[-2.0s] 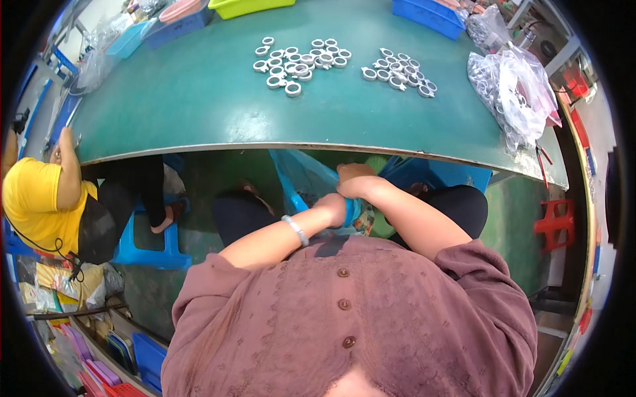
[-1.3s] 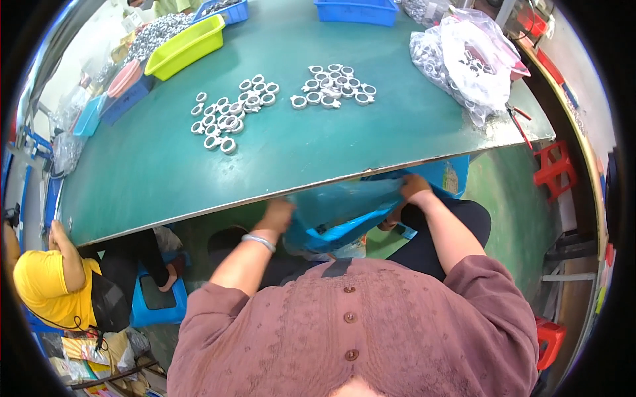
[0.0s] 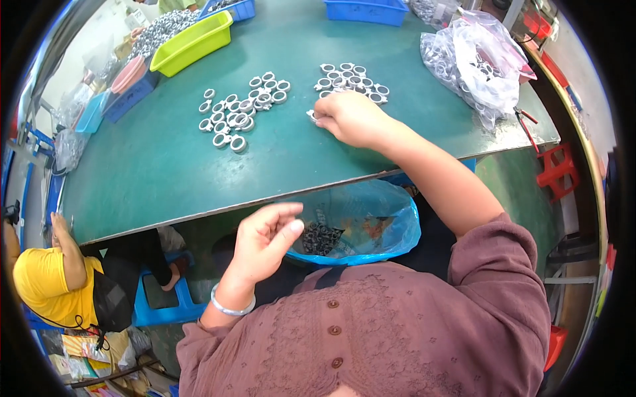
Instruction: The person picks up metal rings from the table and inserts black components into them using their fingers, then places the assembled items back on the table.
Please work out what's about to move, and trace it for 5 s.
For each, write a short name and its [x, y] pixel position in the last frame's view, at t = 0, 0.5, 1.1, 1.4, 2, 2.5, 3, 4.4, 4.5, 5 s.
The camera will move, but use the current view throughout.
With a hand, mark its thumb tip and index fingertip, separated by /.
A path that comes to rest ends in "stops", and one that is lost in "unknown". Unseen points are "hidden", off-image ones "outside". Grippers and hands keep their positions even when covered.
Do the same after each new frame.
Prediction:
silver metal ring: [315, 116] [321, 163] [330, 168] [333, 173] [333, 178] [333, 174] [339, 169] [345, 163] [345, 162] [351, 160]
left hand: [299, 225]/[298, 206] [326, 175]/[321, 148] [331, 181]/[328, 151] [334, 185]/[331, 153] [335, 186]/[337, 157] [324, 176]/[334, 154] [332, 173]/[340, 148] [336, 162]/[346, 140] [336, 163]/[347, 141] [344, 162]/[353, 143]
right hand: [322, 120]/[324, 118] [337, 172]/[332, 158] [343, 179]/[340, 160] [345, 183]/[344, 164] [349, 188]/[345, 171] [349, 180]/[346, 168] [354, 175]/[353, 169] [357, 175]/[361, 165] [357, 175]/[361, 166] [363, 168]/[363, 167]

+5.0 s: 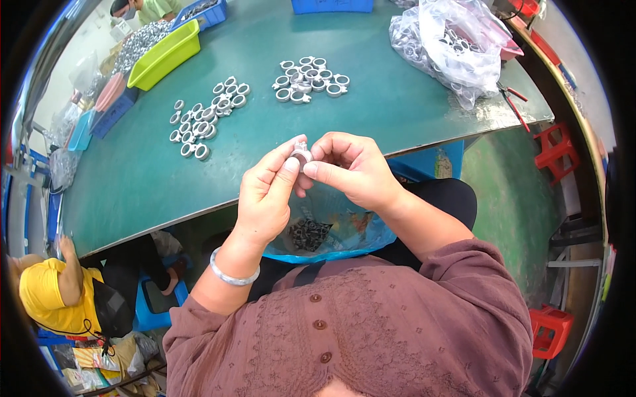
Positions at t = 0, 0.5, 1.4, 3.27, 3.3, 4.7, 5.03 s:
left hand: [294, 161]/[304, 140] [295, 162]/[303, 140] [292, 162]/[301, 139] [298, 156]/[310, 150] [298, 157]/[310, 150] [302, 172]/[302, 158] [311, 184]/[289, 146]
right hand: [311, 166]/[313, 165] [313, 165]/[311, 164] [320, 157]/[313, 154] [320, 166]/[319, 163] [320, 166]/[319, 163] [322, 163]/[310, 151] [322, 161]/[310, 139]

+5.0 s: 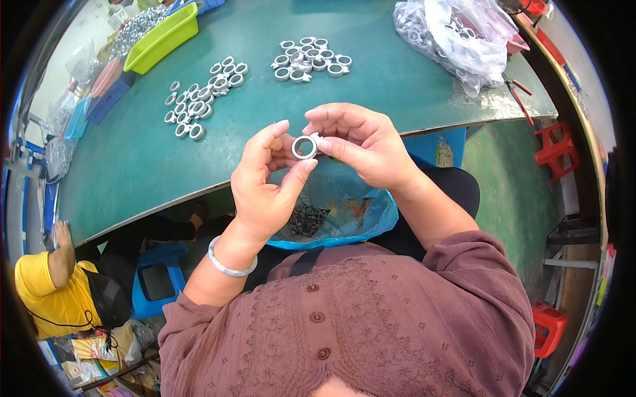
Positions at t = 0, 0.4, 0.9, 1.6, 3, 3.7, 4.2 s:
silver metal ring: [304, 147] [304, 150] [305, 152] hidden hidden [300, 168] [302, 204]
left hand: [310, 164]/[288, 124] [309, 166]/[285, 122] [305, 169]/[299, 136] [311, 178]/[311, 147] [298, 176]/[309, 155] [287, 174]/[304, 153] [308, 211]/[307, 201]
right hand: [322, 140]/[309, 117] [325, 141]/[310, 113] [325, 145]/[307, 117] [327, 148]/[310, 124] [324, 148]/[305, 133] [320, 149]/[306, 135] [349, 81]/[341, 68]

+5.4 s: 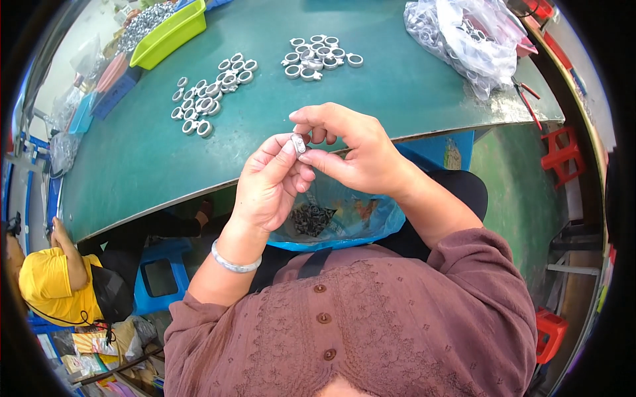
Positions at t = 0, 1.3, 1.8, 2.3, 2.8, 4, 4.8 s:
silver metal ring: [298, 145] [308, 152] [306, 153] [308, 160] hidden hidden hidden
silver metal ring: [355, 60] [355, 60] [355, 60] [355, 60] [356, 60] [296, 141] [299, 149]
left hand: [289, 142]/[301, 139] [289, 155]/[299, 149] [305, 169]/[289, 138] [310, 177]/[278, 128] [317, 205]/[316, 177] [301, 156]/[294, 127] [308, 165]/[290, 132]
right hand: [310, 152]/[297, 117] [324, 146]/[308, 135] [323, 148]/[310, 139] [327, 152]/[306, 135] [357, 66]/[359, 52] [316, 150]/[303, 126] [317, 144]/[308, 133]

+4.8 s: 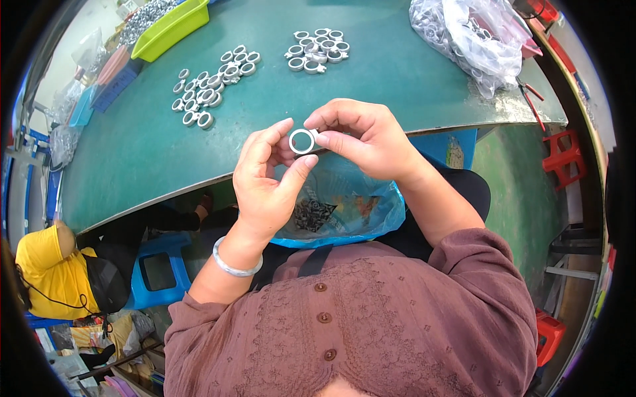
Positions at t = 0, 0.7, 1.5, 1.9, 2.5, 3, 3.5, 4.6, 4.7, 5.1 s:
silver metal ring: [302, 141] [303, 143] [307, 150] [316, 185] hidden hidden hidden hidden hidden hidden
silver metal ring: [312, 66] [312, 66] [312, 66] [312, 66] [298, 107] [296, 146] [293, 152] [297, 162] [295, 164] hidden
left hand: [310, 158]/[293, 125] [307, 159]/[296, 128] [311, 166]/[283, 118] [320, 198]/[321, 167] [287, 146]/[285, 123] [284, 146]/[292, 136] [283, 150]/[291, 140] [309, 178]/[279, 133] [309, 178]/[278, 133] [321, 213]/[318, 180]
right hand: [320, 137]/[311, 126] [321, 136]/[310, 130] [326, 146]/[307, 119] [338, 83]/[326, 67] [316, 116]/[311, 108] [311, 151]/[296, 118] [311, 154]/[304, 138] [323, 144]/[311, 131] [328, 117]/[314, 102] [313, 52]/[309, 27]

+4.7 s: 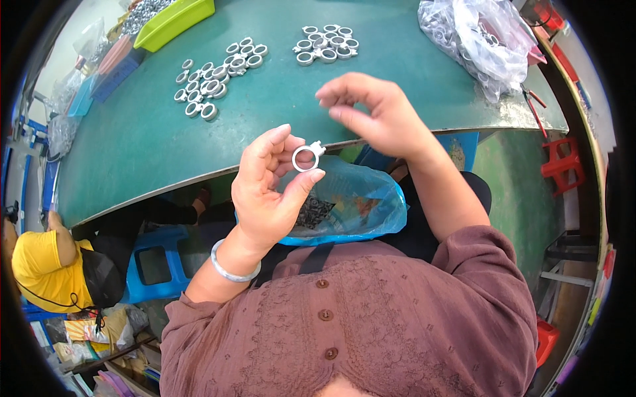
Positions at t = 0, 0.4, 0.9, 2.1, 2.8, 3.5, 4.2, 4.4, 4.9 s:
bunch of silver metal rings: [326, 44] [323, 43] [314, 89] [323, 79] stops
left hand: [316, 174]/[287, 127] [325, 210]/[324, 176] [316, 194]/[313, 170] [270, 155]/[293, 151] [276, 157]/[298, 151] [275, 160]/[294, 147] [294, 180]/[275, 133] stops
right hand: [337, 113]/[324, 97] [322, 47]/[318, 22] [318, 105]/[297, 76] [318, 152]/[304, 135] [315, 164]/[299, 136] [315, 170]/[300, 142] [316, 162]/[305, 140] stops

